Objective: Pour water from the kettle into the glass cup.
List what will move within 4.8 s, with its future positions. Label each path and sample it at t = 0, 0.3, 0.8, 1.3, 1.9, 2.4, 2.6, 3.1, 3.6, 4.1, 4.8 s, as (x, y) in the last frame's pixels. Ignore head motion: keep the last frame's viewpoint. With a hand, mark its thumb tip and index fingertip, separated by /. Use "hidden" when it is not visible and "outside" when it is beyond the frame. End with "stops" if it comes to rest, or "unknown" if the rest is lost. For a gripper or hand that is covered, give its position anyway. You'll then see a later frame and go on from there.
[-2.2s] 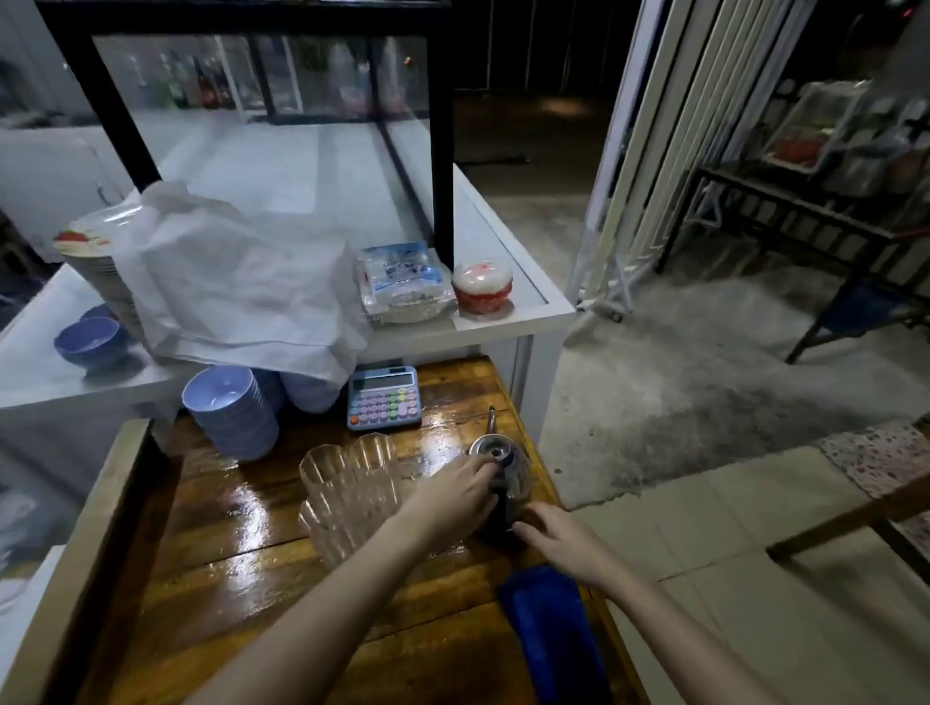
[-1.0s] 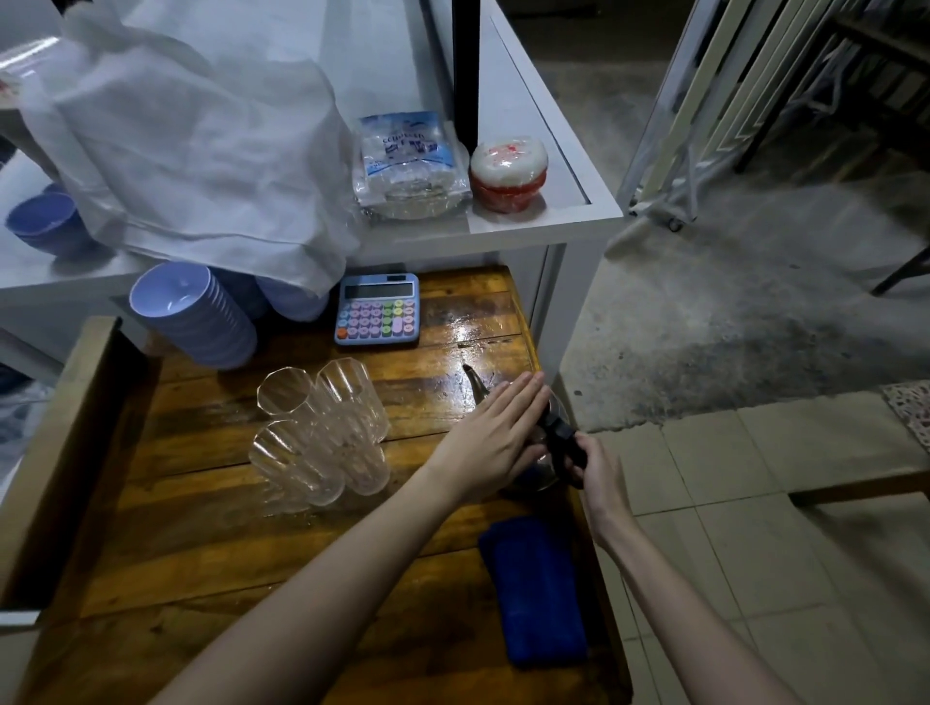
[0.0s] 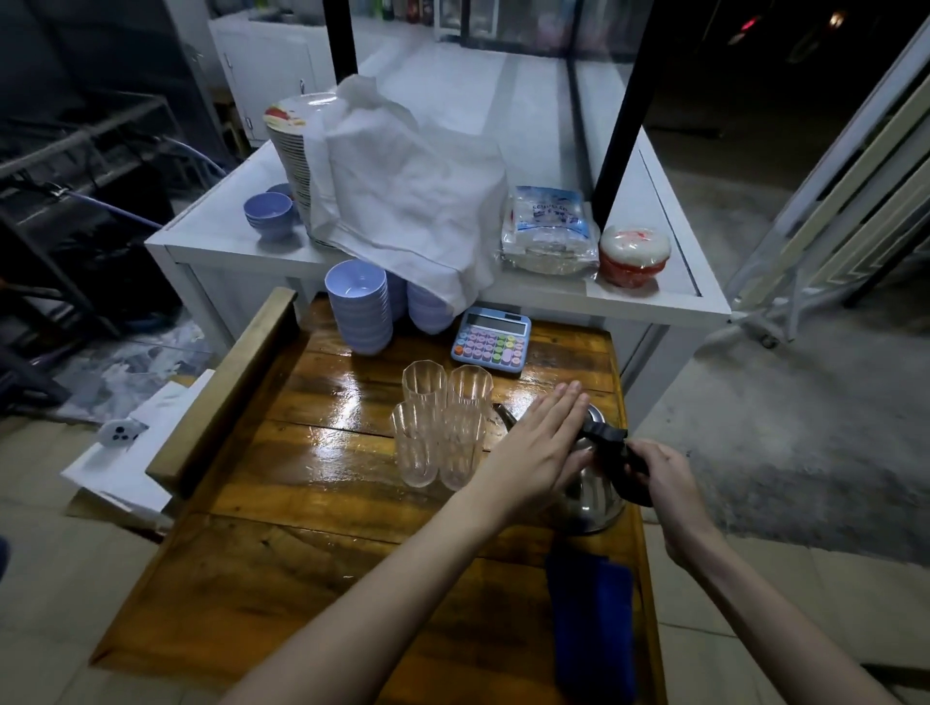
steel kettle with black handle: (584, 477) (575, 476) (578, 474) (587, 473) (590, 469) (592, 467) (592, 466) (594, 463) (601, 462) (602, 462) (590, 464)
left hand: (588, 447)/(583, 391) (578, 442)/(567, 387) (566, 443)/(552, 388) (576, 441)/(558, 384) (575, 437)/(555, 381) (576, 435)/(558, 380) (576, 432)/(557, 378) (576, 431)/(559, 377) (578, 432)/(560, 379) (577, 430)/(556, 377) (581, 427)/(567, 370)
right hand: (630, 439)/(606, 455) (618, 430)/(596, 450) (607, 420)/(591, 445) (614, 418)/(601, 447) (615, 410)/(602, 440) (620, 411)/(607, 438) (619, 408)/(601, 435) (617, 405)/(602, 435) (616, 401)/(610, 439) (615, 399)/(613, 438) (623, 405)/(612, 433)

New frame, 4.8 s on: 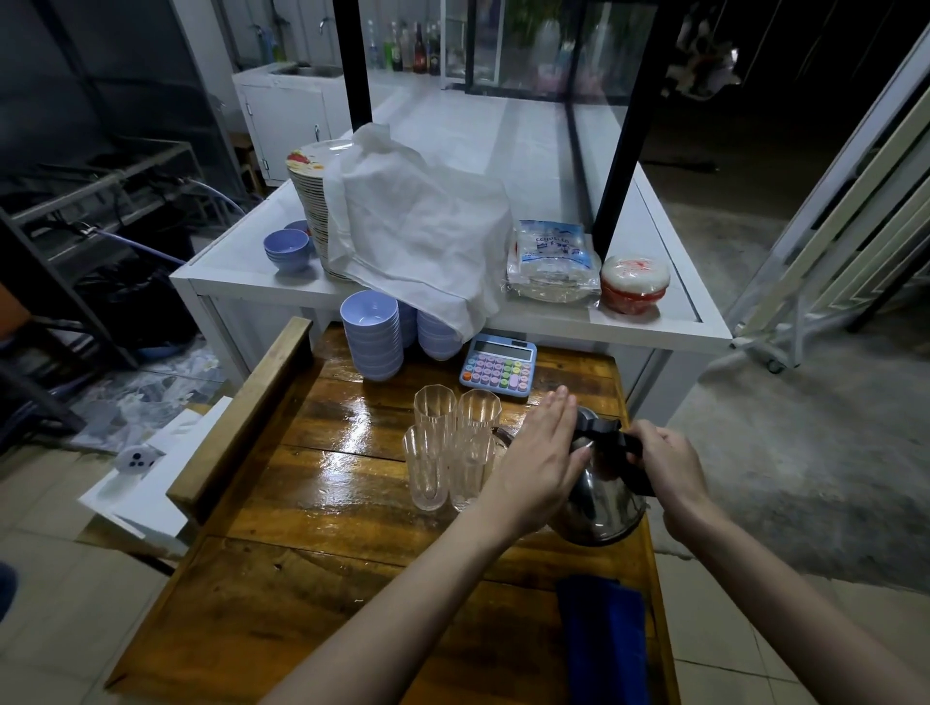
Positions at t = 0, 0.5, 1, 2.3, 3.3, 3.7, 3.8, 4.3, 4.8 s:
steel kettle with black handle: (597, 481) (568, 456) (562, 446) (567, 439) (568, 434) stops
left hand: (587, 445)/(572, 391) (550, 422)/(530, 372) (537, 415)/(512, 368) (536, 413)/(512, 365) (534, 410)/(509, 364) stops
right hand: (627, 424)/(617, 451) (590, 395)/(585, 429) (571, 380)/(574, 418) (571, 374)/(579, 412) (570, 369)/(577, 406) stops

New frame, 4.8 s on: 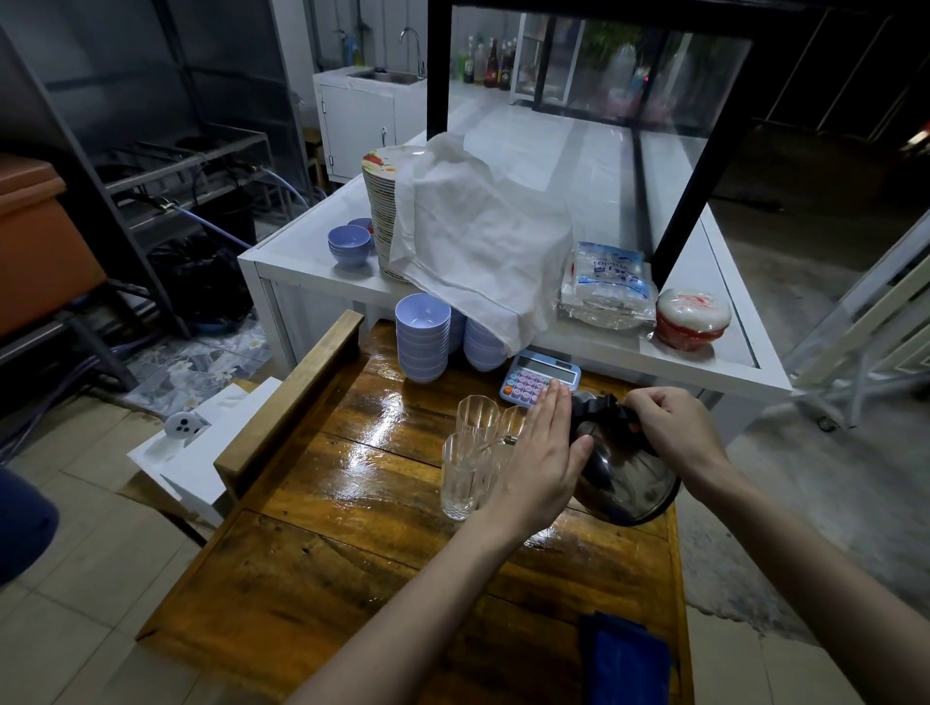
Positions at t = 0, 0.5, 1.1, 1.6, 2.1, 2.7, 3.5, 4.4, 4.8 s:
steel kettle with black handle: (620, 462) (617, 476) (652, 451) (652, 435) (652, 430) (651, 430) (656, 430) (658, 424) (657, 420)
left hand: (587, 432)/(563, 382) (620, 430)/(599, 382) (635, 416)/(609, 371) (625, 405)/(600, 363) (615, 402)/(593, 363) (614, 400)/(592, 363) stops
right hand: (626, 394)/(631, 434) (655, 418)/(643, 440) (671, 391)/(666, 424) (659, 375)/(665, 407) (655, 367)/(660, 402) (654, 367)/(658, 400) (657, 365)/(665, 399) (653, 355)/(653, 388) (652, 349)/(649, 383)

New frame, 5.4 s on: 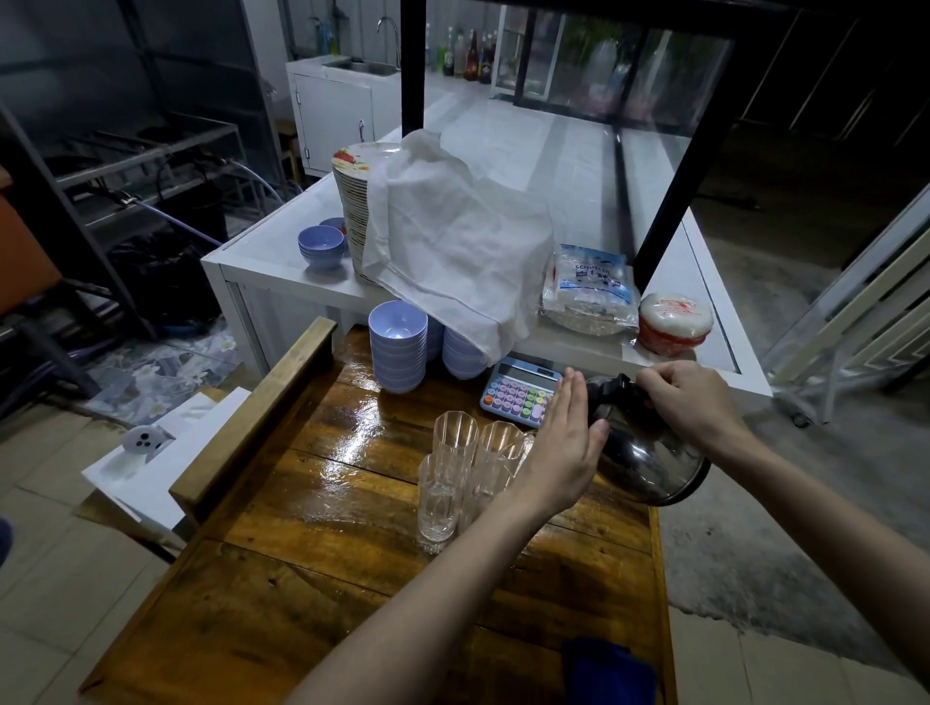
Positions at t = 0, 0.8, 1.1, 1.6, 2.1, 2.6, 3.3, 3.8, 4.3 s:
steel kettle with black handle: (644, 443) (623, 450) (608, 428) (587, 404) (582, 405) (580, 400) (568, 397) (568, 392) (565, 389)
left hand: (600, 419)/(576, 373) (610, 401)/(584, 362) (572, 391)/(553, 350) (544, 386)/(518, 345) (539, 389)/(511, 349) (538, 388)/(508, 348) (528, 386)/(496, 349) stops
right hand: (637, 368)/(637, 406) (651, 385)/(649, 421) (618, 360)/(621, 396) (576, 333)/(581, 363) (566, 339)/(572, 367) (557, 339)/(562, 359) (549, 337)/(561, 362) (544, 336)/(557, 356) (540, 333)/(559, 356)

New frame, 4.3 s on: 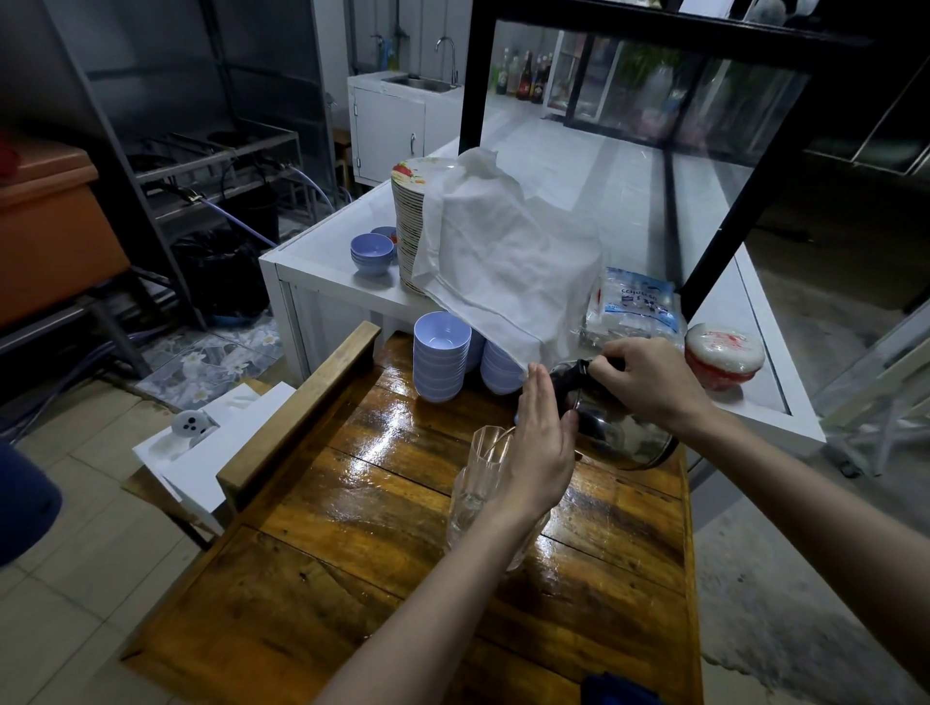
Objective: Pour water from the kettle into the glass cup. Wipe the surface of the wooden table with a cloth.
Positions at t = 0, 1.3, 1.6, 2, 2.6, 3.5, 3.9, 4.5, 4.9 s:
steel kettle with black handle: (615, 416) (606, 413) (602, 412) (603, 415) (599, 412) (631, 444) (650, 505) (646, 552) (643, 556)
left hand: (572, 407)/(540, 365) (567, 411)/(532, 369) (562, 411)/(528, 370) (564, 413)/(529, 372) (560, 415)/(524, 373) (602, 410)/(583, 366) (658, 469)/(651, 425) (658, 539)/(664, 492) (672, 562)/(676, 512)
right hand: (594, 357)/(610, 381) (582, 358)/(602, 382) (576, 358)/(597, 381) (578, 361)/(601, 384) (570, 362)/(595, 385) (643, 384)/(644, 415) (692, 471)/(673, 483) (696, 542)/(677, 555) (703, 564)/(682, 570)

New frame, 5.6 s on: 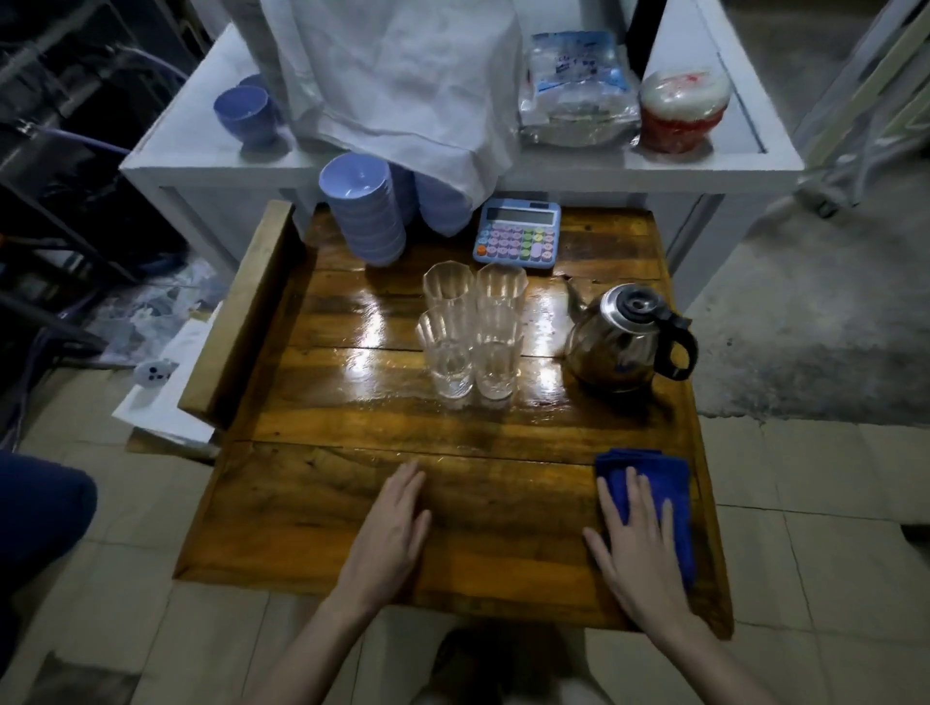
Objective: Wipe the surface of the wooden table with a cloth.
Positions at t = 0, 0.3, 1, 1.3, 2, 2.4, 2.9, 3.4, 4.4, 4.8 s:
folded blue cloth: (647, 509) (627, 514) (501, 482) (516, 461) (374, 460) (326, 495) (468, 514) (450, 455) (535, 489) (387, 460)
left hand: (427, 511)/(417, 470) (331, 514)/(312, 470) (312, 499)/(294, 455) (311, 498)/(294, 455) (311, 498)/(293, 455) (296, 493)/(293, 455) stops
right hand: (587, 526)/(611, 477) (628, 499)/(654, 463) (517, 465)/(536, 428) (529, 448)/(557, 417) (384, 451)/(402, 415) (337, 505)/(343, 459) (492, 509)/(505, 465) (457, 450)/(482, 418) (549, 485)/(580, 448) (379, 467)/(414, 422)

